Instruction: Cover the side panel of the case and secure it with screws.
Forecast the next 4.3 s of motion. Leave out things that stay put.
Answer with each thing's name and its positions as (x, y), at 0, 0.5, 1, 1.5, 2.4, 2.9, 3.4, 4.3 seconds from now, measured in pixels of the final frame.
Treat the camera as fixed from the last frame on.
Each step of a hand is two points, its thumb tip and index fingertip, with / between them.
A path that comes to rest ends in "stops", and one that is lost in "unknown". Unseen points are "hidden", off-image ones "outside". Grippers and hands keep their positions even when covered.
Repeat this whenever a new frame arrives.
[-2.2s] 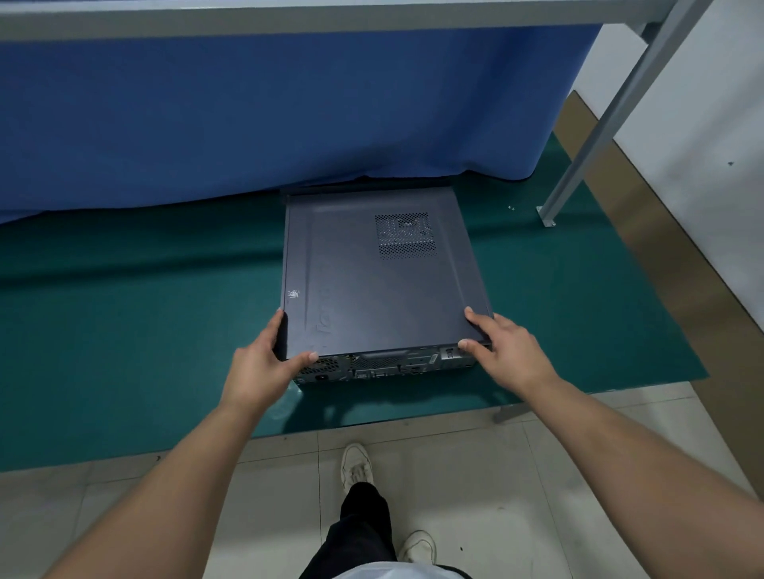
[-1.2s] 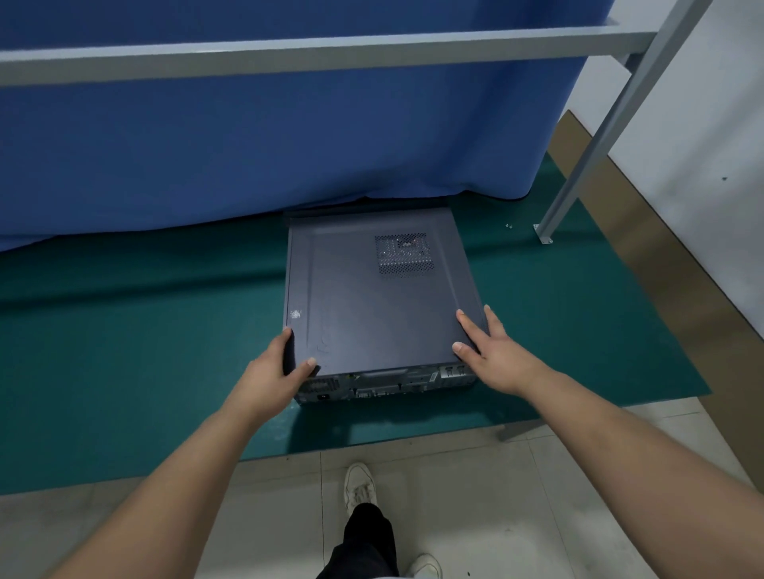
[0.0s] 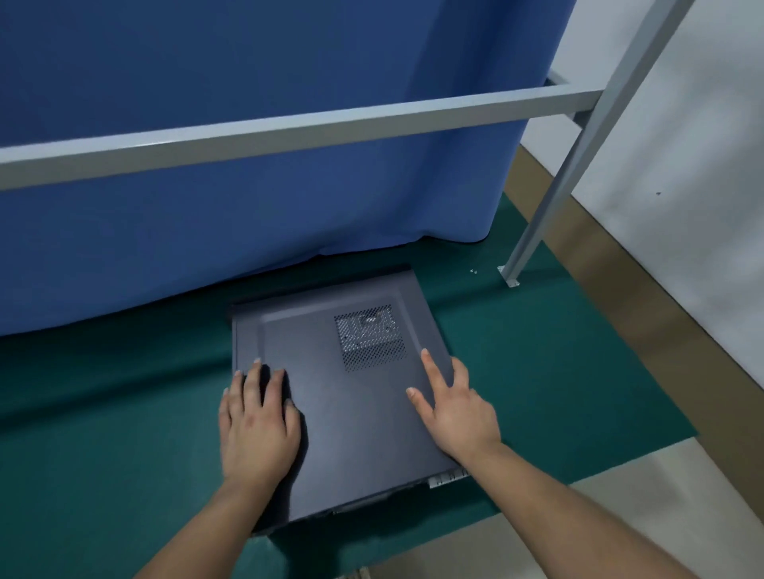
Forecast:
yellow and green screwdriver: hidden (444, 378) (444, 378) (444, 378) (444, 378) (444, 378) (449, 369) (458, 372)
small silver screw: (475, 272) (475, 272) (474, 273) (468, 291) (448, 348) hidden hidden (395, 336)
left hand: (293, 399)/(283, 371) (424, 297)/(426, 284) (422, 286)/(424, 288) (423, 285)/(424, 288) (446, 352)/(448, 345) (424, 349)/(426, 347) (422, 348)/(425, 347) (397, 342)/(400, 338)
right hand: (411, 390)/(427, 351) (485, 320)/(487, 311) (478, 273)/(479, 270) (470, 304)/(468, 305) (447, 347)/(457, 332) (462, 343)/(458, 339) (468, 384)/(462, 378) (467, 373)/(464, 372)

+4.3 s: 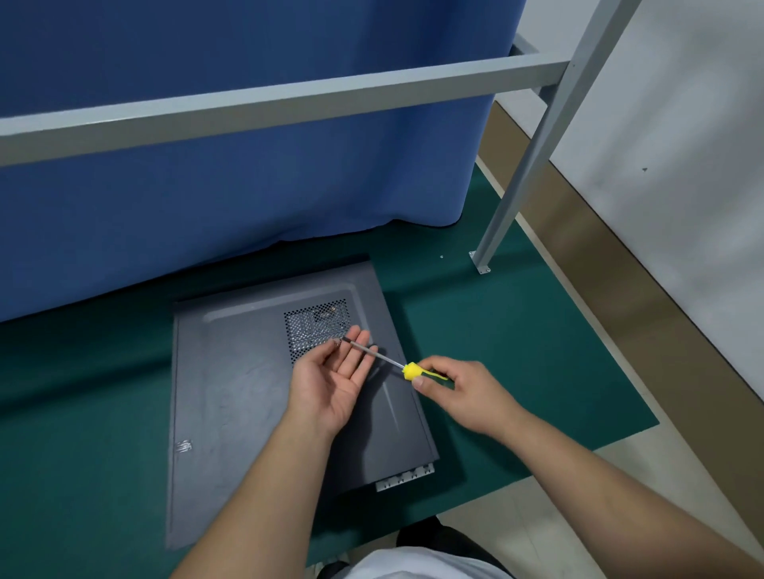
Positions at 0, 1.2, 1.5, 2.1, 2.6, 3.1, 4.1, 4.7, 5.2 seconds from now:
yellow and green screwdriver: (412, 371) (393, 404) (385, 453) (443, 563) (452, 545) stops
small silver screw: (341, 338) (317, 380) (328, 408) (417, 513) (427, 489) (425, 490) (428, 502) stops
left hand: (343, 344)/(346, 340) (325, 375)/(331, 374) (336, 400)/(345, 396) (415, 494)/(424, 492) (423, 478)/(431, 476) (421, 478)/(427, 476) (440, 501)/(431, 487) (450, 506)/(430, 495) (442, 522)/(417, 476)
right hand: (413, 377)/(411, 376) (388, 421)/(394, 411) (379, 472)/(376, 491) outside (454, 565)/(444, 574) (450, 567)/(440, 575) (450, 567)/(446, 578) outside outside/(456, 575)

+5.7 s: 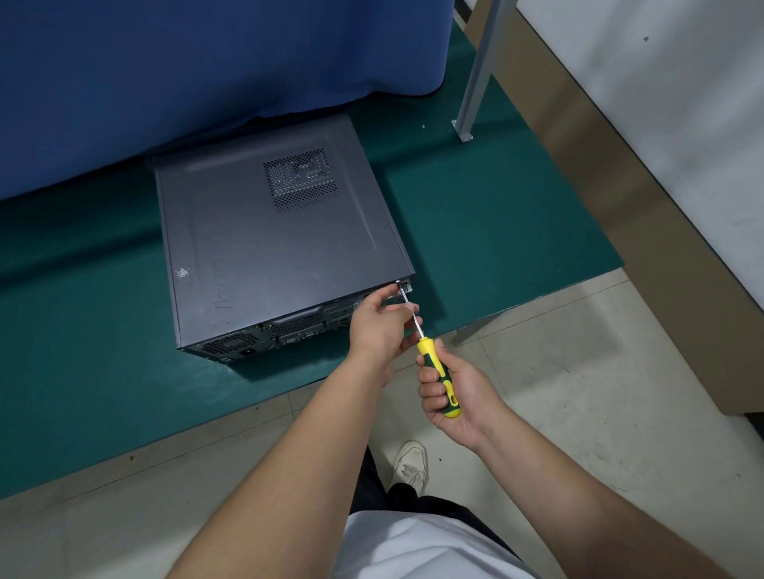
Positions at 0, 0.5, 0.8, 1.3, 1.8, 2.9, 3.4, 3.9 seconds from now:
yellow and green screwdriver: (426, 346) (429, 327) (438, 215) (444, 133) (428, 117) (378, 145) (346, 183) (359, 293)
small silver screw: (423, 125) (423, 125) (423, 125) (423, 125) hidden (358, 195) (331, 217) (299, 242)
left hand: (410, 310)/(397, 288) (406, 288)/(403, 270) (360, 206)/(368, 198) (369, 132)/(371, 139) (365, 135)/(369, 148) (344, 180)/(351, 176) (300, 193)/(298, 189) (299, 245)/(298, 237)
right hand: (431, 342)/(416, 361) (412, 335)/(422, 349) (419, 217)/(428, 237) (431, 140)/(433, 145) (423, 125)/(428, 129) (347, 178)/(359, 170) (320, 198)/(329, 211) (354, 299)/(347, 302)

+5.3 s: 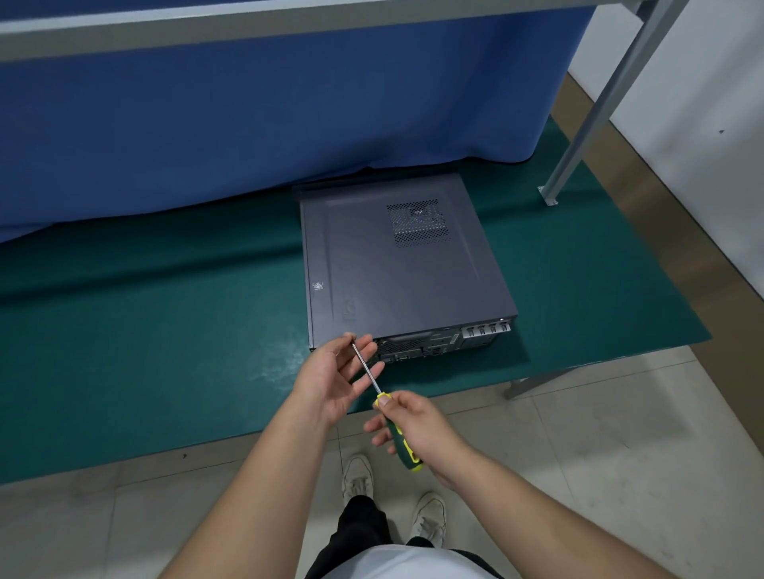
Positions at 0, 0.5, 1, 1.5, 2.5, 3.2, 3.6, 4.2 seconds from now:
yellow and green screwdriver: (383, 400) (384, 420) (384, 414) (385, 414) (379, 410) (384, 408) (380, 407) (375, 409)
small silver screw: (352, 340) (372, 351) (374, 357) (375, 355) (370, 344) stops
left hand: (354, 340)/(357, 340) (375, 355)/(376, 355) (372, 361)/(377, 361) (338, 360)/(349, 321) (342, 369)/(350, 320) (343, 368)/(350, 319) (343, 358)/(351, 322) (384, 373)/(380, 363)
right hand: (382, 397)/(376, 410) (383, 417)/(372, 425) (382, 412)/(373, 422) (384, 414)/(374, 421) (364, 412)/(370, 417) (387, 397)/(366, 420) (381, 402)/(365, 424) (369, 410)/(365, 424)

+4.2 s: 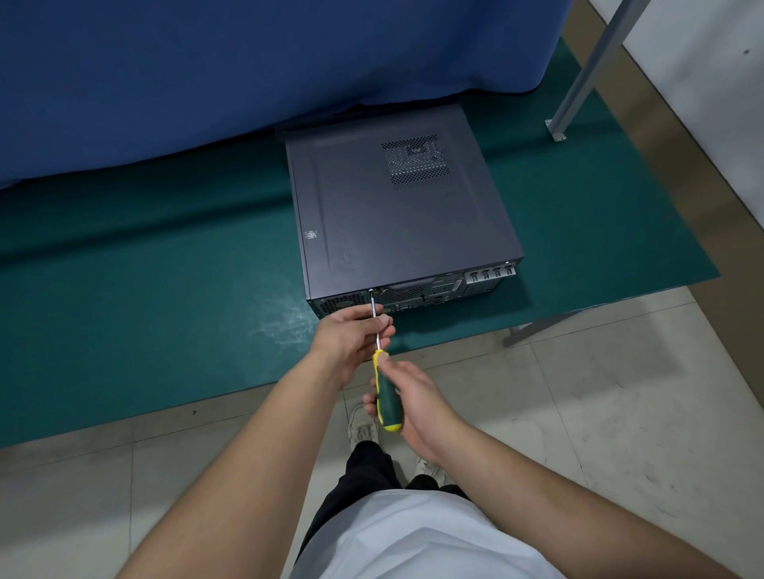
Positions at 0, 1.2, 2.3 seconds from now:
yellow and green screwdriver: (380, 357) (394, 354) (465, 256)
left hand: (387, 322)/(382, 312) (390, 312)/(374, 296) (416, 289)/(422, 286)
right hand: (373, 358)/(370, 373) (380, 359)/(390, 371) (473, 260)/(458, 268)

